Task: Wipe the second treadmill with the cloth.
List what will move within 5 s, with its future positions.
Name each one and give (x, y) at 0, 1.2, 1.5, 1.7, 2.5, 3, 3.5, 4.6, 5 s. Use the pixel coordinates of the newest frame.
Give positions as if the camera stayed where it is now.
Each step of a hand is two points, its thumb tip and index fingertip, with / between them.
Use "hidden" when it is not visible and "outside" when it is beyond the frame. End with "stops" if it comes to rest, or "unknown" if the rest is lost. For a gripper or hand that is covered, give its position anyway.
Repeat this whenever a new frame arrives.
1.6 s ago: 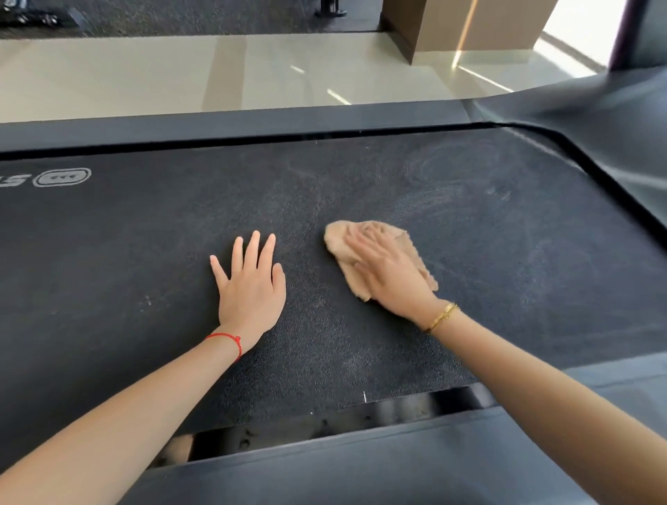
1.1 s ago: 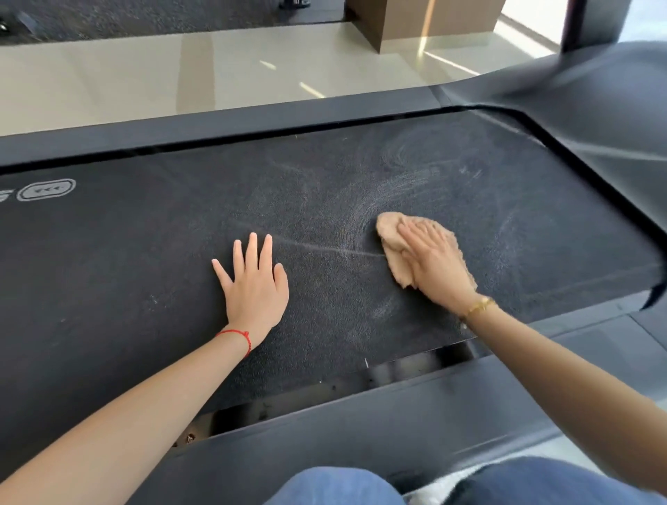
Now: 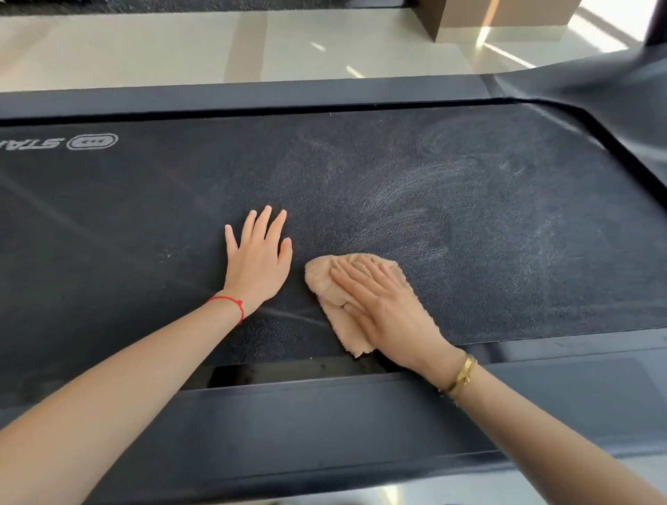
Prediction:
beige cleaning cloth: (359, 298) (314, 207) (257, 257) (293, 197) (241, 171) (252, 230) (276, 223) (255, 323) (226, 323)
left hand: (285, 238)/(280, 208) (171, 254)/(163, 226) (172, 244)/(163, 215) (173, 241)/(162, 211) (175, 242)/(163, 212) (174, 242)/(163, 213) (175, 241)/(163, 211) (174, 248)/(164, 218) (141, 260)/(150, 228)
right hand: (346, 300)/(336, 266) (290, 201)/(288, 188) (239, 263)/(223, 236) (276, 197)/(271, 177) (232, 173)/(224, 154) (241, 238)/(223, 214) (255, 227)/(248, 200) (240, 332)/(238, 293) (207, 337)/(198, 300)

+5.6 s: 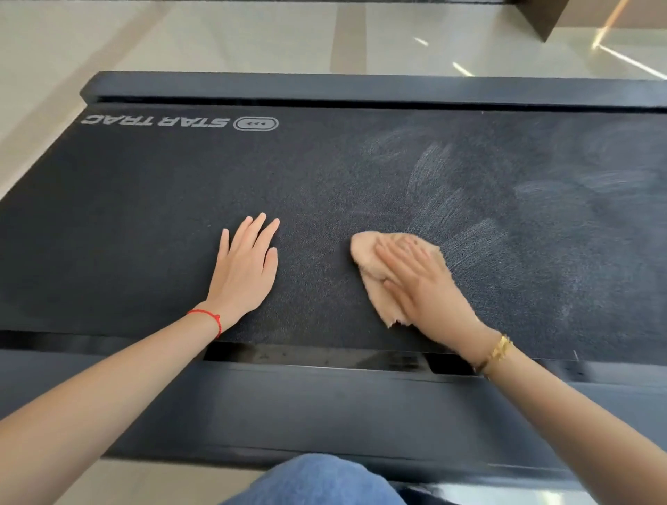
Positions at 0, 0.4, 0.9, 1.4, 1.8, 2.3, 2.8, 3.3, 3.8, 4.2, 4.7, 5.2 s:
beige cleaning cloth: (398, 274) (362, 288) (364, 213) (349, 162) (294, 156) (359, 168) (351, 237) (317, 300) (303, 314) (274, 271) (196, 291) (220, 215)
left hand: (270, 247)/(272, 217) (270, 248)/(273, 219) (267, 247)/(264, 215) (243, 225)/(235, 195) (244, 225)/(236, 194) (245, 225)/(236, 195) (244, 225)/(235, 198) (243, 226)/(234, 199) (239, 227)/(234, 201) (176, 254)/(173, 225) (134, 254)/(134, 224) (110, 245)/(110, 216)
right hand: (386, 279)/(381, 245) (349, 298)/(331, 268) (348, 215)/(336, 191) (340, 166)/(334, 148) (282, 155)/(279, 150) (343, 169)/(340, 150) (343, 241)/(334, 213) (306, 310)/(286, 276) (287, 331)/(267, 298) (263, 274)/(251, 243) (183, 301)/(160, 271) (197, 219)/(196, 193)

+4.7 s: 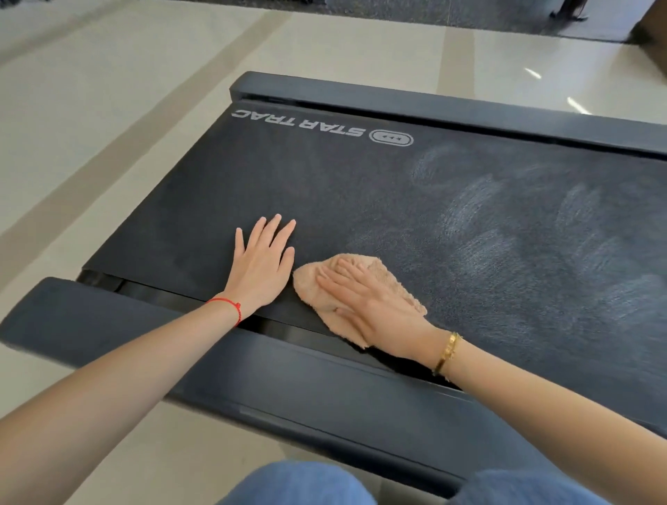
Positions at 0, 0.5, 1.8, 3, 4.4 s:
beige cleaning cloth: (354, 296) (368, 225) (328, 160) (271, 209) (229, 251)
left hand: (288, 248)/(289, 220) (270, 236)/(271, 209) (275, 201)/(273, 177) (211, 209)/(217, 184) (180, 219)/(187, 194)
right hand: (340, 303)/(324, 270) (347, 225)/(347, 201) (315, 161)/(309, 145) (254, 210)/(252, 189) (210, 253)/(209, 227)

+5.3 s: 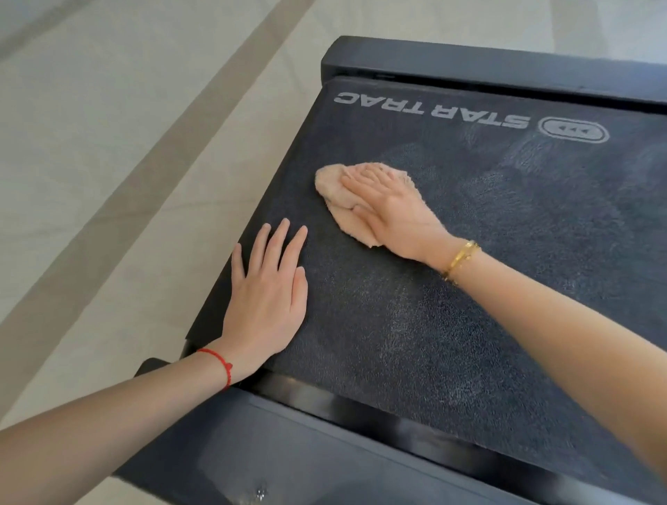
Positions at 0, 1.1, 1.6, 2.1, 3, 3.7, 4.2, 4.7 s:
beige cleaning cloth: (369, 201) (400, 185) (435, 241) (394, 344) (562, 371) (572, 279) (489, 142) (528, 184)
left hand: (297, 268)/(300, 229) (298, 269)/(299, 228) (297, 268)/(300, 229) (296, 268)/(301, 228) (382, 276)/(383, 233) (412, 244)/(414, 205) stops
right hand: (357, 206)/(347, 178) (381, 190)/(373, 161) (417, 241)/(410, 204) (385, 355)/(361, 312) (532, 368)/(535, 318) (551, 280)/(551, 246) (468, 141)/(470, 119) (514, 184)/(510, 154)

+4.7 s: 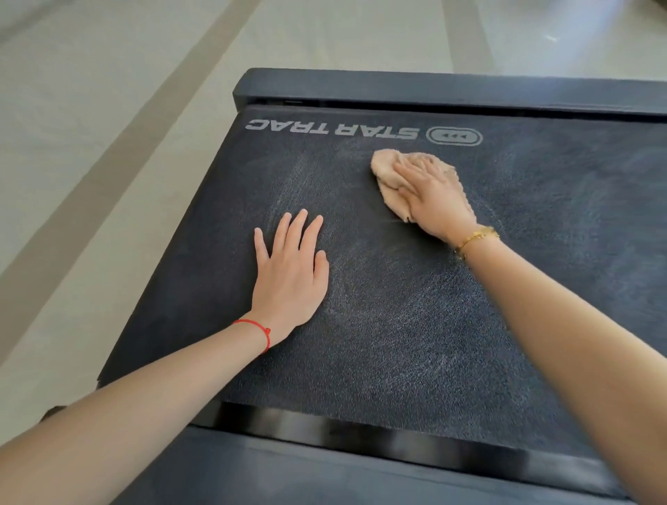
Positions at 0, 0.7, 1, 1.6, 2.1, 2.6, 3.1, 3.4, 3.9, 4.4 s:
beige cleaning cloth: (416, 184) (449, 360) (457, 298) (529, 348) (447, 261) (411, 174) (381, 218) (426, 308) (415, 298) (430, 318)
left hand: (319, 250)/(316, 215) (317, 254)/(316, 221) (318, 257)/(316, 222) (318, 260)/(315, 226) (318, 261)/(315, 225) (318, 259)/(315, 225) (320, 260)/(315, 227) (316, 260)/(314, 227) (313, 263)/(314, 228) (298, 299)/(299, 258)
right hand: (403, 186)/(397, 160) (434, 365)/(423, 320) (428, 290)/(430, 251) (499, 343)/(503, 299) (420, 255)/(423, 222) (391, 169)/(392, 150) (363, 220)/(356, 191) (405, 315)/(396, 274) (388, 296)/(386, 257) (398, 314)/(403, 271)

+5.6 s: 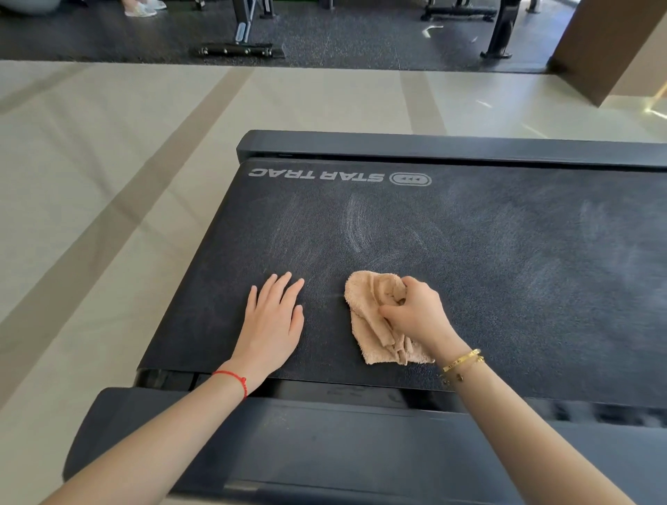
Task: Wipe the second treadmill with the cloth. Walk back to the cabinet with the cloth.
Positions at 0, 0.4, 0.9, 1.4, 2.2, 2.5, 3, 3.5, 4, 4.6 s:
beige cleaning cloth: (385, 318) (378, 312) (315, 241) hidden hidden hidden hidden hidden hidden hidden
left hand: (296, 303)/(299, 276) (291, 317)/(298, 292) (205, 255)/(212, 229) unknown
right hand: (386, 306)/(392, 298) (385, 305)/(389, 295) (317, 222)/(317, 210) unknown

